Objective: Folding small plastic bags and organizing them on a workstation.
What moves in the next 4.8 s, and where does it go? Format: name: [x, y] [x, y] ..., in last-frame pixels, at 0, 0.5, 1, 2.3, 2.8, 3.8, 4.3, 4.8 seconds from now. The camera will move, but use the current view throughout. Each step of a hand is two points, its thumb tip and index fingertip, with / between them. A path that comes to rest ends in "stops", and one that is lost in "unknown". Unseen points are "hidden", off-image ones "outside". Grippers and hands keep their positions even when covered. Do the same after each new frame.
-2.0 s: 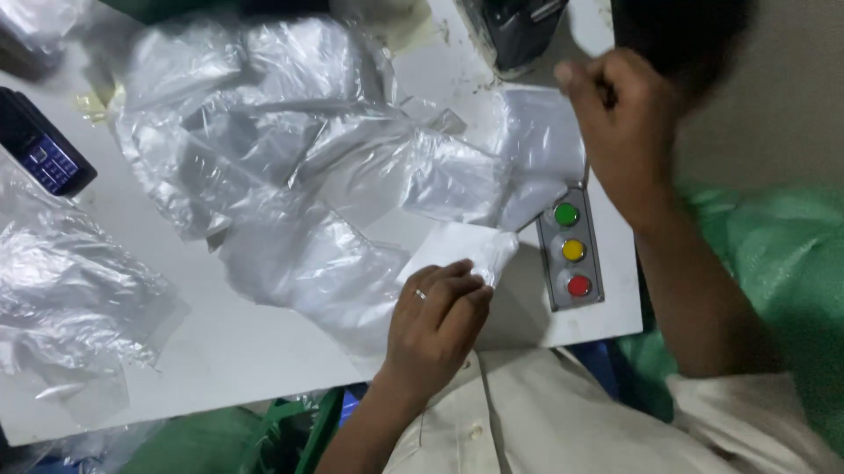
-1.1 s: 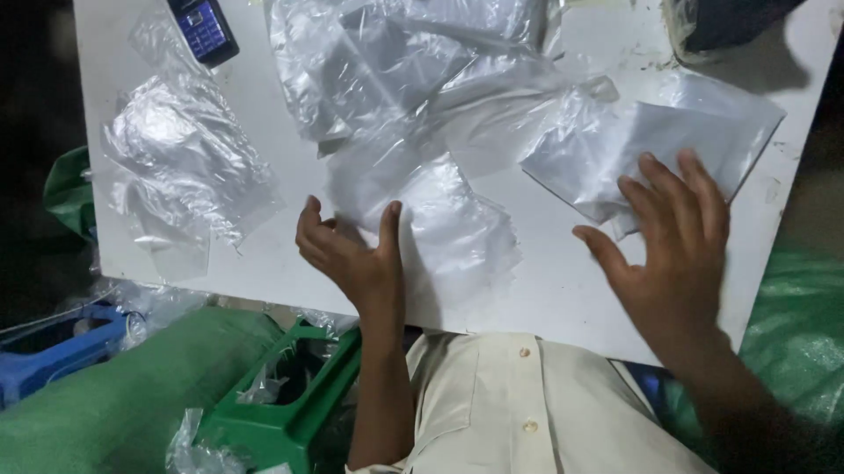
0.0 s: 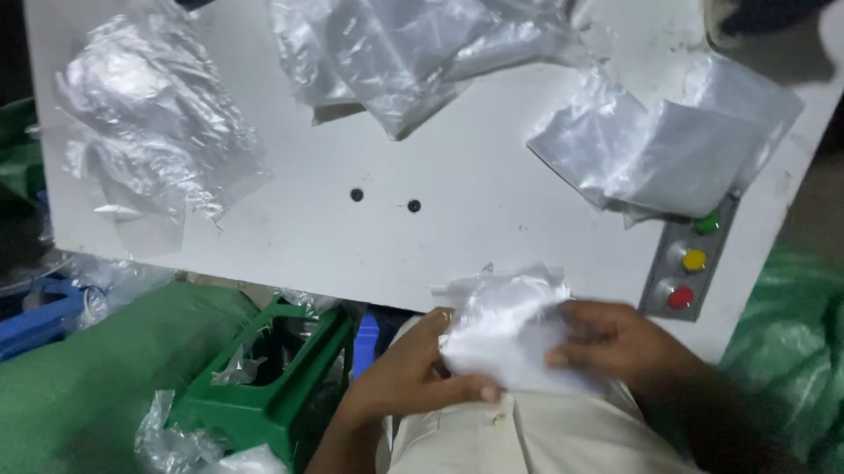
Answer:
small stack of clear plastic bags: [512, 332] [550, 238] [534, 240] [440, 217] [419, 213] [458, 199] [465, 266] [469, 272]
left hand: [492, 389]/[476, 360] [460, 285]/[424, 237] [224, 174]/[210, 179] [429, 194]/[436, 215] [459, 219]/[460, 215] [449, 189]/[446, 154] [466, 258]/[458, 227] [455, 245]/[443, 239]
right hand: [549, 358]/[541, 341] [540, 281]/[543, 250] [503, 264]/[511, 237] [477, 258]/[450, 225] [470, 256]/[461, 256] [480, 200]/[476, 151] [488, 257]/[484, 219] [478, 242]/[476, 224]

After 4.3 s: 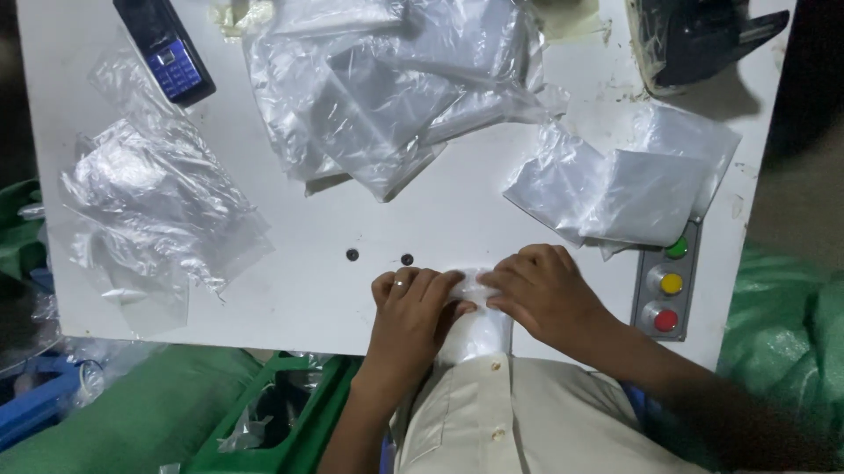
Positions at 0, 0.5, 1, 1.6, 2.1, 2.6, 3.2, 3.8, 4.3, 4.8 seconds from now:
folded plastic bag packet: [649, 198] [649, 198] [649, 198] [649, 198] [649, 198] [686, 182] [637, 198] hidden hidden hidden
pile of folded plastic bag packets: [607, 178] [607, 178] [607, 178] [607, 178] [607, 178] [654, 179] [611, 197] [616, 295] hidden hidden
small stack of clear plastic bags: [472, 313] [476, 319] [484, 279] [527, 279] [599, 296] [525, 204] [516, 237] [626, 325] hidden hidden
left hand: [472, 305]/[462, 276] [461, 294]/[450, 288] [482, 304]/[480, 314] [545, 317]/[547, 317] [536, 238]/[527, 227] [486, 229]/[469, 212] [481, 246]/[462, 223] [639, 364]/[625, 291] [591, 306]/[593, 278] [440, 274]/[438, 258]
right hand: [493, 302]/[486, 267] [483, 290]/[479, 273] outside [647, 219]/[652, 245] [602, 308]/[615, 290] [686, 219]/[720, 172] [635, 216]/[685, 187] [672, 322]/[728, 308] outside [530, 172]/[528, 159]

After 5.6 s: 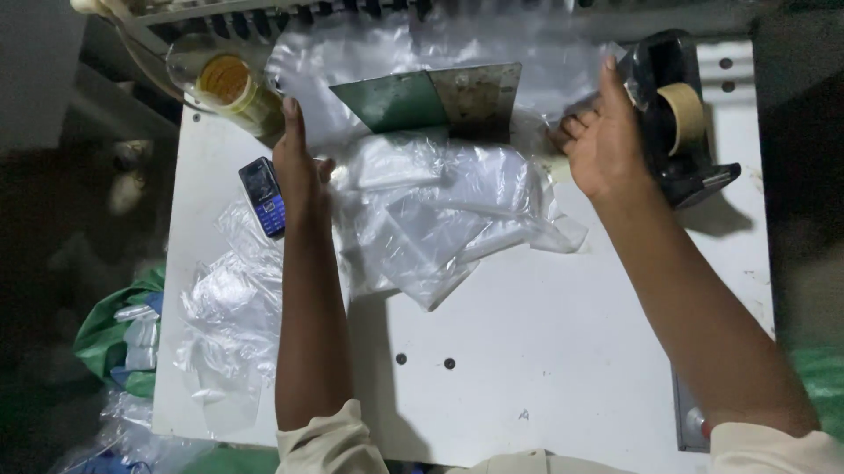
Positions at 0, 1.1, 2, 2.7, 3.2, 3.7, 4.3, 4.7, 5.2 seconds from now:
stack of clear plastic bags: [554, 79] [673, 242] outside [587, 455] [605, 418] [627, 395] [600, 391] [557, 355] [587, 381]
stack of clear plastic bags: [316, 86] [445, 329] [455, 361] stops
single clear plastic bag: hidden hidden hidden hidden [271, 363] [284, 344] [564, 403] [580, 356] [621, 393]
left hand: [287, 101]/[296, 109] [419, 329]/[413, 297] outside [577, 453]/outside [505, 421]/[511, 411] [274, 347]/[288, 370] [533, 376]/[542, 387] [589, 377]/[580, 382] [694, 443]/[687, 426]
right hand: [613, 64]/[586, 78] [700, 268]/[735, 234] outside/[637, 439] outside/[588, 443] [581, 444]/[576, 403] [602, 409]/[628, 363] [605, 410]/[609, 390] [575, 423]/[579, 376] [630, 439]/[639, 453]

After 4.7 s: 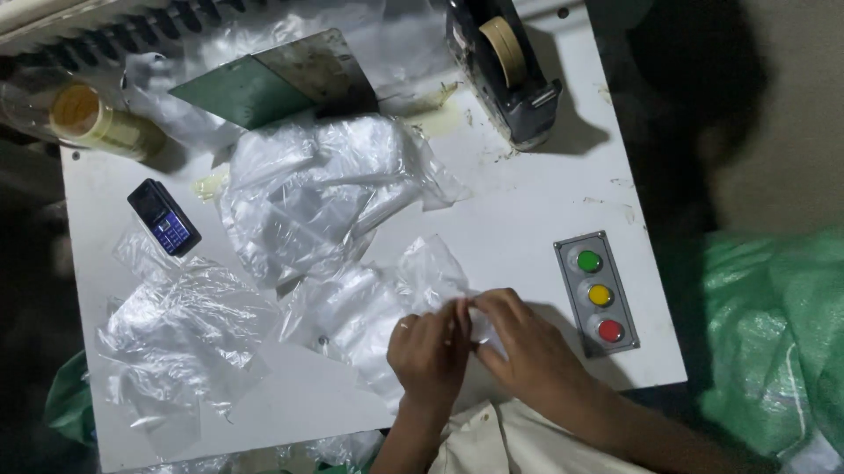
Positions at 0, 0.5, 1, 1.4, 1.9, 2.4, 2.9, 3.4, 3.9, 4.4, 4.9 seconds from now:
stack of clear plastic bags: [446, 290] [478, 306] [500, 271] [508, 312] [509, 352] [509, 333] [454, 287] [473, 275] [510, 290] [511, 282] [511, 282]
stack of clear plastic bags: [356, 323] [356, 323] [356, 323] [356, 323] [356, 323] [356, 323] [356, 323] [356, 323] [356, 323] [363, 339] [383, 327]
single clear plastic bag: [435, 279] [477, 303] [505, 266] [520, 304] [519, 344] [514, 328] [452, 289] [472, 271] [503, 288] hidden hidden
left hand: [463, 300]/[456, 306] [547, 331]/[537, 318] [508, 306]/[494, 273] [495, 306]/[494, 302] [483, 338]/[479, 329] [476, 324]/[475, 326] [469, 319]/[469, 320] [500, 301]/[499, 302] [422, 310]/[422, 306] [327, 334]/[282, 335] [386, 346]/[357, 337]
right hand: [478, 349]/[473, 305] [535, 353]/[541, 363] [524, 287]/[512, 266] [513, 347]/[520, 297] [510, 335]/[519, 323] [534, 252]/[529, 239] [546, 109]/[555, 134] [509, 288]/[520, 315] [497, 280]/[527, 267] [411, 364]/[424, 320] [411, 344]/[419, 250]

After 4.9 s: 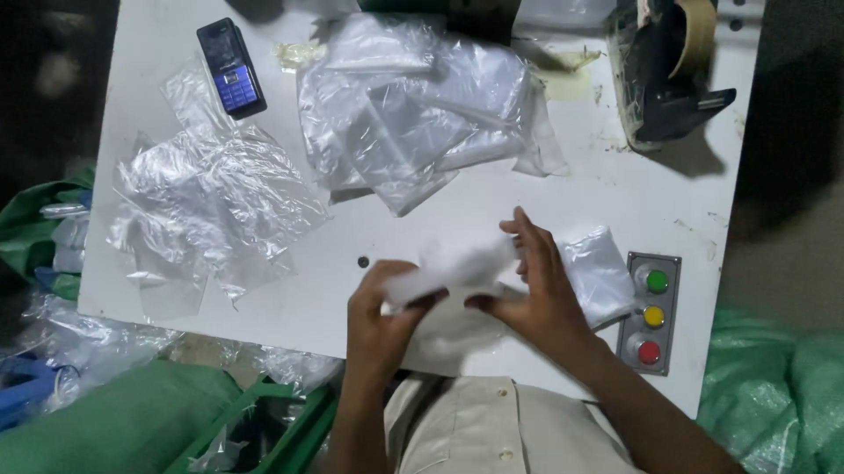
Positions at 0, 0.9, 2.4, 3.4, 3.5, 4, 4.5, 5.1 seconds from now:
stack of clear plastic bags: [451, 274] [534, 304] [527, 303] [516, 314] [508, 324] [461, 294] [466, 292] [479, 259]
left hand: [453, 294]/[421, 275] [478, 326]/[487, 313] [444, 278]/[445, 283] [426, 280]/[437, 297] [436, 277]/[445, 289] [517, 330]/[508, 318] [518, 324]/[509, 315] [485, 288]/[482, 252]
right hand: [471, 301]/[522, 212] [489, 327]/[492, 295] [504, 317]/[537, 270] [506, 324]/[517, 291] [514, 326]/[512, 302] [526, 333]/[504, 272] [505, 315]/[489, 335] [524, 257]/[520, 245]

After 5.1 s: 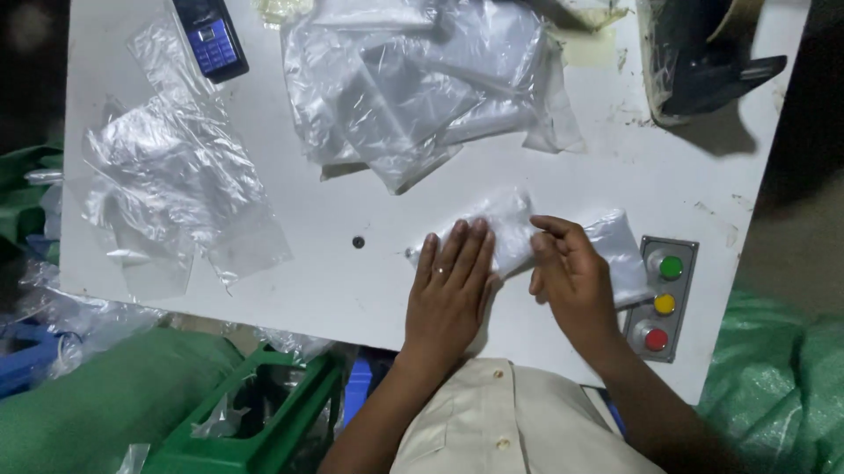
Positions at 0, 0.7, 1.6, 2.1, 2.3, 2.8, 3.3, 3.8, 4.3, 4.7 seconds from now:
stack of clear plastic bags: [488, 237] [490, 280] [465, 283] [478, 316] [478, 315] [473, 276] [471, 264] [499, 254] [572, 298] [592, 282]
left hand: [495, 271]/[494, 232] [489, 275]/[484, 268] [445, 259]/[440, 253] [471, 293]/[469, 275] [469, 290]/[461, 285] [454, 307]/[445, 312] [482, 301]/[481, 303] [530, 289]/[526, 297] [529, 287]/[519, 268] [549, 304]/[533, 280]
right hand: [539, 238]/[534, 224] [497, 323]/[524, 250] [480, 338]/[463, 319] [496, 302]/[491, 282] [494, 296]/[493, 282] [710, 132]/[743, 118] [793, 72]/[779, 100] [571, 256]/[561, 281] [569, 299]/[587, 280] [590, 278]/[607, 262]

